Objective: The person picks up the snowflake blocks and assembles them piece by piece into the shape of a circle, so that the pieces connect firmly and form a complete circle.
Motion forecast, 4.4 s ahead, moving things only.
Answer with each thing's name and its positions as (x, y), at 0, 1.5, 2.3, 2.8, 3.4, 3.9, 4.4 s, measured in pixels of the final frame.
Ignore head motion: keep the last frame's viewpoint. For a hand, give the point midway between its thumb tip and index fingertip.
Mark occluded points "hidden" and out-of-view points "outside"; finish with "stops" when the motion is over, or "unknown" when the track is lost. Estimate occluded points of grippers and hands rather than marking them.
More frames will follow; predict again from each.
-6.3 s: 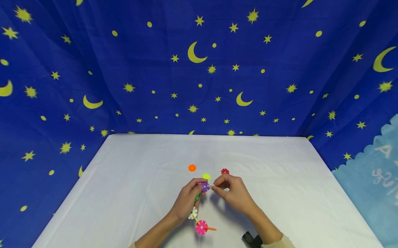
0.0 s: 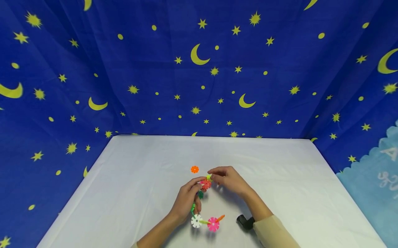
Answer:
yellow snowflake block: (209, 178) (216, 181) (215, 184) (214, 186) (213, 185) (208, 182) (206, 180)
right hand: (208, 175) (214, 181) (214, 187) (214, 189) (213, 188) (208, 185) (203, 182)

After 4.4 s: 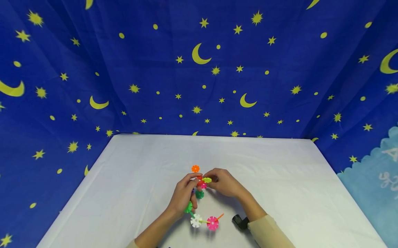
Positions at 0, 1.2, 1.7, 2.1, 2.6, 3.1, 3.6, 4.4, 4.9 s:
multicolored snowflake block assembly: (191, 207) (192, 212) (192, 211) (192, 213) (193, 215) (192, 213) (191, 212) (192, 214) (193, 216)
red snowflake block: (200, 180) (200, 183) (201, 183) (202, 184) (198, 185) (194, 183) stops
pink snowflake block: (203, 185) (216, 181) (217, 181) (214, 184) (212, 183) (209, 180) stops
dark green snowflake block: (200, 194) (200, 194) (200, 194) (200, 194) (200, 194) (200, 194) (200, 194) (203, 194) (212, 194)
right hand: (204, 182) (215, 179) (215, 179) (213, 182) (210, 181) (207, 175) (207, 188) (205, 196) (211, 195)

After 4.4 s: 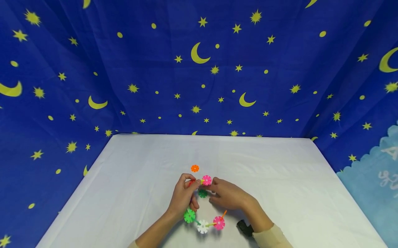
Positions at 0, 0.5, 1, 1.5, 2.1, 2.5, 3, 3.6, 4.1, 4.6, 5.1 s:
pink snowflake block: (206, 180) (206, 181) (203, 179) (201, 178) (202, 179) (202, 180) (201, 181) stops
dark green snowflake block: (203, 194) (212, 194) (214, 181) (212, 180) (210, 180) (210, 180) (208, 180) (206, 179) stops
orange snowflake block: (195, 168) (195, 168) (195, 168) (195, 168) (195, 168) (195, 168) (195, 168) (195, 168) (195, 168) (194, 169) (206, 173)
right hand: (205, 196) (210, 195) (211, 182) (210, 180) (207, 180) (206, 182) (204, 182) (201, 180) (206, 172) (199, 174) (205, 177)

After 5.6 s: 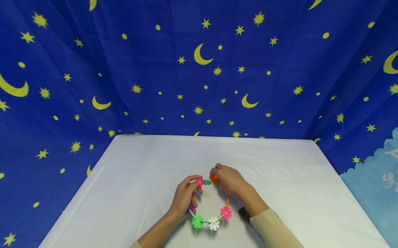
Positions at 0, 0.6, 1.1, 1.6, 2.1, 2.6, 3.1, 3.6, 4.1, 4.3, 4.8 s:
multicolored snowflake block assembly: (198, 218) (199, 219) (199, 219) (200, 220) (200, 221) (199, 220) (200, 216) (203, 211) (206, 205) stops
orange snowflake block: (214, 178) (217, 179) (218, 182) (217, 185) (217, 185) (215, 185) (213, 181) (214, 183) (216, 186) stops
right hand: (215, 180) (216, 177) (217, 181) (217, 182) (215, 183) (214, 181) (220, 196) (217, 190) stops

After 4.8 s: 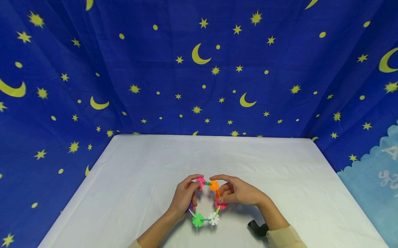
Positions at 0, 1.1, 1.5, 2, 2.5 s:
multicolored snowflake block assembly: (205, 203) (208, 202) (211, 198) (215, 191) (216, 191)
yellow snowflake block: hidden hidden (204, 182) (209, 177) (210, 177)
pink snowflake block: (200, 182) (205, 182) (208, 178) (214, 175) (215, 175)
dark green snowflake block: (207, 183) (211, 184) (215, 181) (220, 177) (221, 177)
orange snowflake block: (214, 185) (218, 187) (221, 183) (226, 179) (227, 180)
right hand: (213, 190) (216, 191) (220, 186) (223, 181) (224, 182)

